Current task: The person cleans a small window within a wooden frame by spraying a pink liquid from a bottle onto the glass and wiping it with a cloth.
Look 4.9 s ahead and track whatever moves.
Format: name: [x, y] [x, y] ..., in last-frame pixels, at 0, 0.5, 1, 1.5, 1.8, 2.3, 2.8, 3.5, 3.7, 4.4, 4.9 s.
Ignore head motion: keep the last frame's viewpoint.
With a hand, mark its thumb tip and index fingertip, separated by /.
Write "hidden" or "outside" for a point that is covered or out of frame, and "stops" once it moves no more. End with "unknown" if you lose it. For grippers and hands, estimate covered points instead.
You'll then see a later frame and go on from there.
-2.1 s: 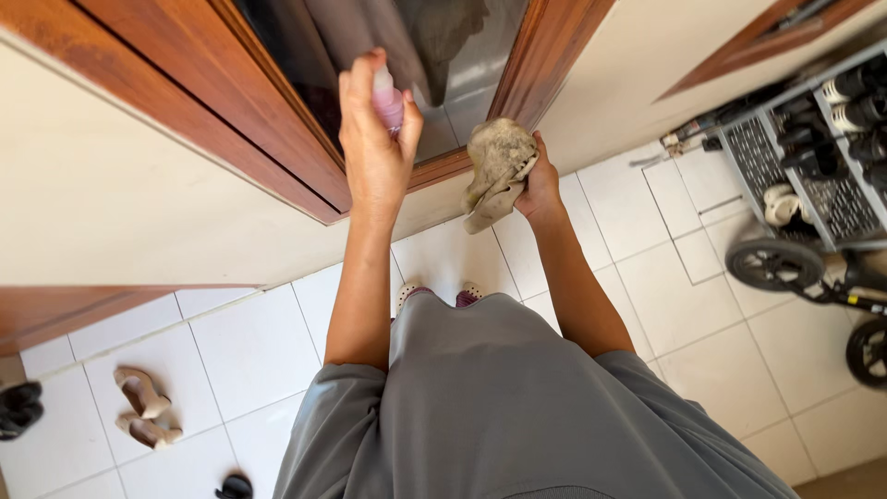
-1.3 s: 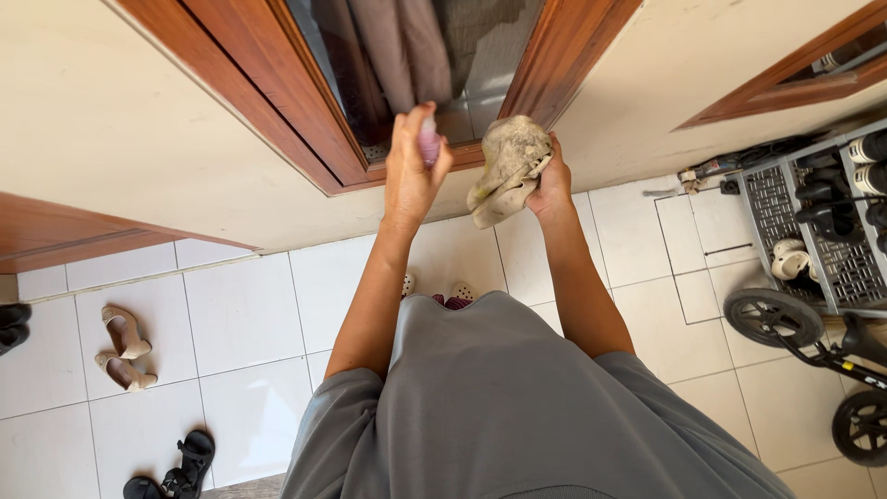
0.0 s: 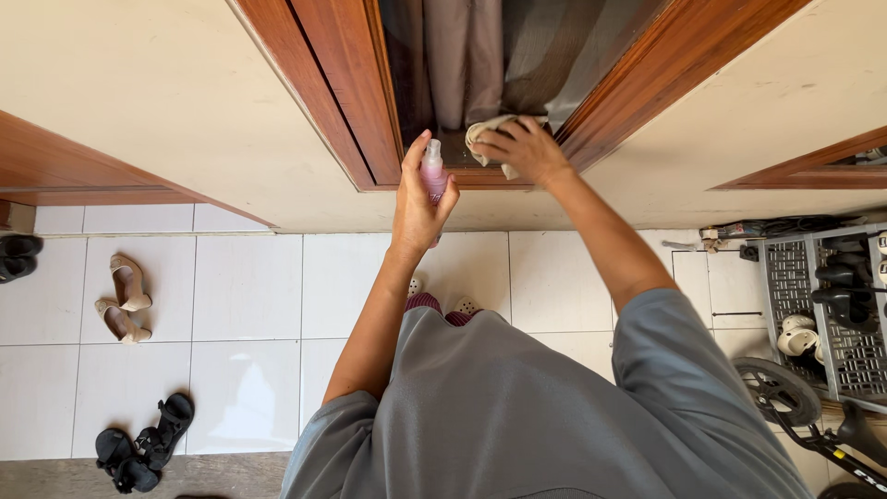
small pink spray bottle: [434, 183] [437, 178] [414, 184] [406, 188] [399, 186] [395, 191] [397, 195] [406, 190] [421, 187] [457, 176] [443, 190]
stained cream cleaning cloth: [493, 140] [494, 113] [494, 74] [442, 141] [445, 144] [450, 149] [438, 70] [531, 93] [539, 83] [591, 87] [517, 148]
left hand: [452, 177]/[424, 135] [455, 172]/[422, 129] [431, 176]/[396, 138] [425, 182]/[387, 143] [419, 177]/[379, 140] [414, 185]/[375, 147] [415, 186]/[378, 149] [423, 184]/[391, 145] [438, 183]/[408, 143] [476, 176]/[450, 132] [461, 187]/[436, 145]

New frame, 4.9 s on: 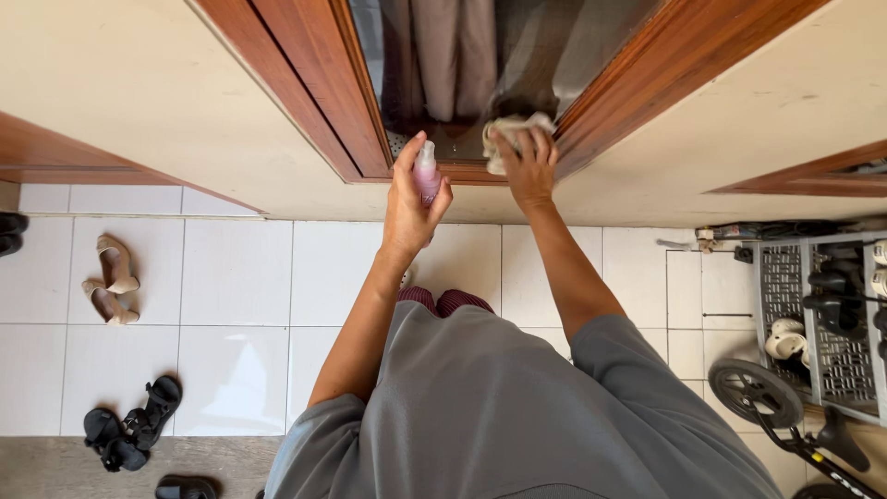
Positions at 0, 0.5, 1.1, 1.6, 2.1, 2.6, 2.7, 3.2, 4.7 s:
small pink spray bottle: [427, 183] [412, 189] [403, 191] [406, 179] [393, 176] [371, 186] [367, 188] [359, 194] [420, 195]
stained cream cleaning cloth: [510, 139] [526, 95] [454, 137] [461, 67] [465, 172] [512, 132] [461, 144] [490, 163] [511, 139]
left hand: [446, 181]/[419, 137] [430, 187]/[399, 146] [423, 189]/[393, 147] [425, 177]/[393, 136] [410, 176]/[386, 131] [391, 191]/[373, 144] [388, 193]/[369, 147] [378, 197]/[359, 150] [438, 202]/[424, 155]
right hand: [502, 155]/[497, 135] [515, 101]/[510, 94] [449, 157]/[436, 150] [448, 59]/[443, 45] [473, 173]/[482, 144] [508, 133]/[543, 133] [474, 141]/[506, 141] [531, 132]/[525, 129] [535, 135]/[559, 130]

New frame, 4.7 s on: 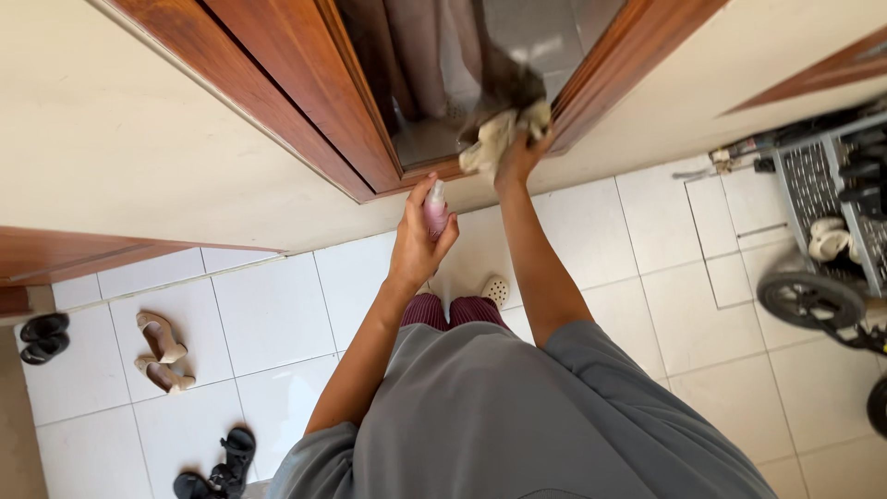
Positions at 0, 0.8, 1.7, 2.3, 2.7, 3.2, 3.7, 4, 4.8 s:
small pink spray bottle: [435, 216] [446, 214] [413, 236] [498, 222] [626, 273] [762, 273] outside outside outside
stained cream cleaning cloth: [502, 136] [510, 90] [434, 158] [525, 228] [665, 236] [800, 242] outside outside outside
left hand: [454, 218]/[429, 176] [466, 210]/[435, 171] [432, 231]/[393, 203] [517, 226]/[498, 185] [642, 288]/[643, 237] [773, 283]/[798, 235] outside outside outside
right hand: [525, 126]/[547, 114] [461, 110]/[446, 99] [418, 181]/[399, 179] [569, 212]/[572, 187] [707, 255]/[682, 240] outside/[834, 226] outside outside outside

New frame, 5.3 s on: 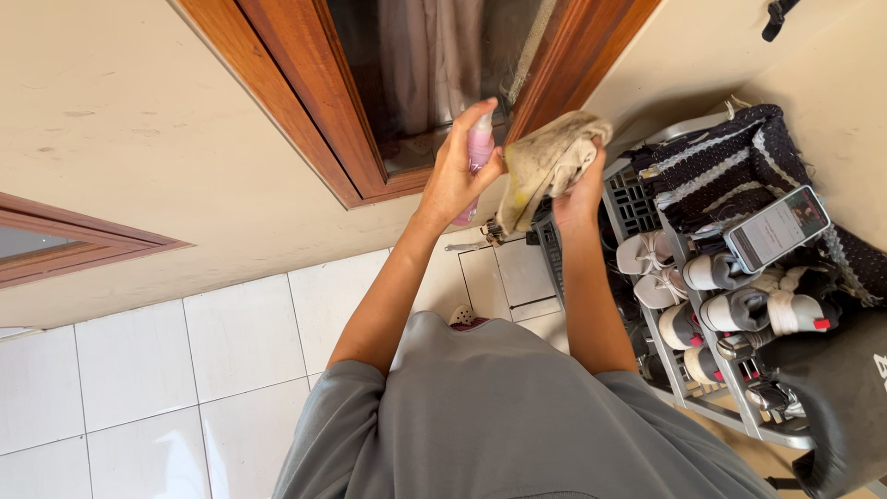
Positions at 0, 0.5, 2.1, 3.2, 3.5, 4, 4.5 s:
small pink spray bottle: [477, 158] [433, 170] [396, 186] [422, 183] [452, 176] [451, 194] [440, 206]
stained cream cleaning cloth: [550, 162] [617, 14] [520, 55] [494, 105] [512, 55] [457, 118] [434, 61]
left hand: [499, 152]/[485, 106] [449, 163]/[413, 111] [414, 180]/[382, 131] [439, 176]/[409, 130] [464, 168]/[430, 124] [464, 183]/[424, 147] [450, 193]/[409, 162]
right hand: [603, 137]/[580, 125] outside outside [494, 103]/[502, 88] [529, 39]/[536, 17] [453, 136]/[436, 130] outside

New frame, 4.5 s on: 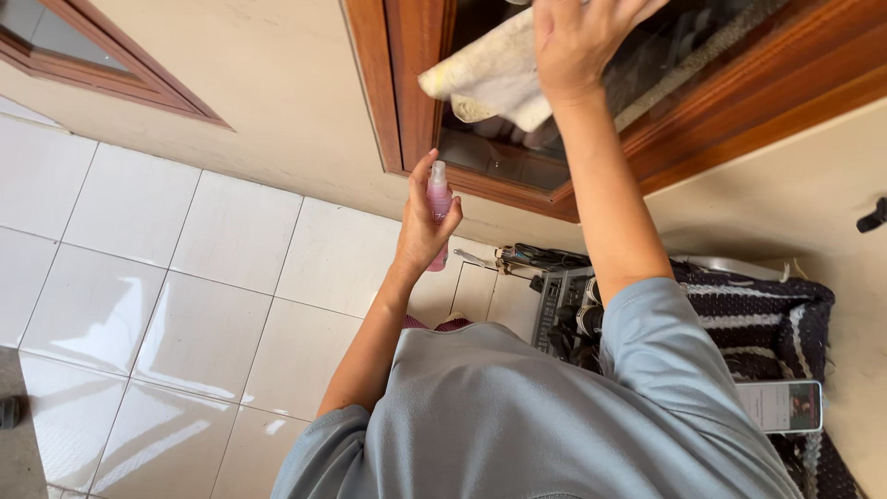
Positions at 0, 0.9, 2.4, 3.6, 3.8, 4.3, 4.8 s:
small pink spray bottle: [439, 208] [429, 205] [423, 198] [395, 187] [410, 192] [440, 208] [470, 208]
stained cream cleaning cloth: [499, 72] [488, 69] [510, 158] [517, 123] [581, 100] [528, 173] [612, 116]
left hand: [455, 201]/[431, 153] [445, 197]/[420, 149] [440, 190]/[416, 140] [414, 186]/[395, 134] [427, 191]/[412, 138] [456, 206]/[445, 153] [488, 205]/[478, 150]
right hand: outside outside [509, 164]/[491, 152] [521, 115]/[534, 105] [581, 77]/[577, 70] [519, 178]/[525, 166] [623, 123]/[618, 100]

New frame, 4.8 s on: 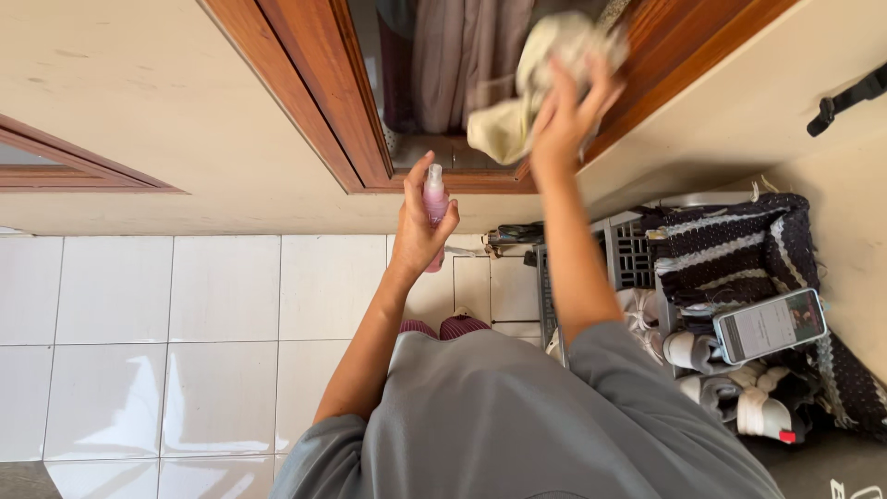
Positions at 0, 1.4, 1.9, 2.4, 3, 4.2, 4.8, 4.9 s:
small pink spray bottle: [435, 209] [414, 207] [390, 210] [391, 208] [387, 211] [435, 207] [429, 217] [424, 213]
stained cream cleaning cloth: [547, 83] [458, 65] [430, 140] [433, 131] [436, 121] hidden [519, 134] [533, 94]
left hand: [452, 202]/[426, 151] [430, 199]/[396, 155] [406, 200]/[369, 157] [405, 198]/[366, 153] [404, 200]/[365, 157] [451, 200]/[421, 152] [444, 212]/[415, 165] [439, 207]/[408, 161]
right hand: [560, 87]/[549, 66] [511, 7]/outside [422, 148]/[406, 138] unknown

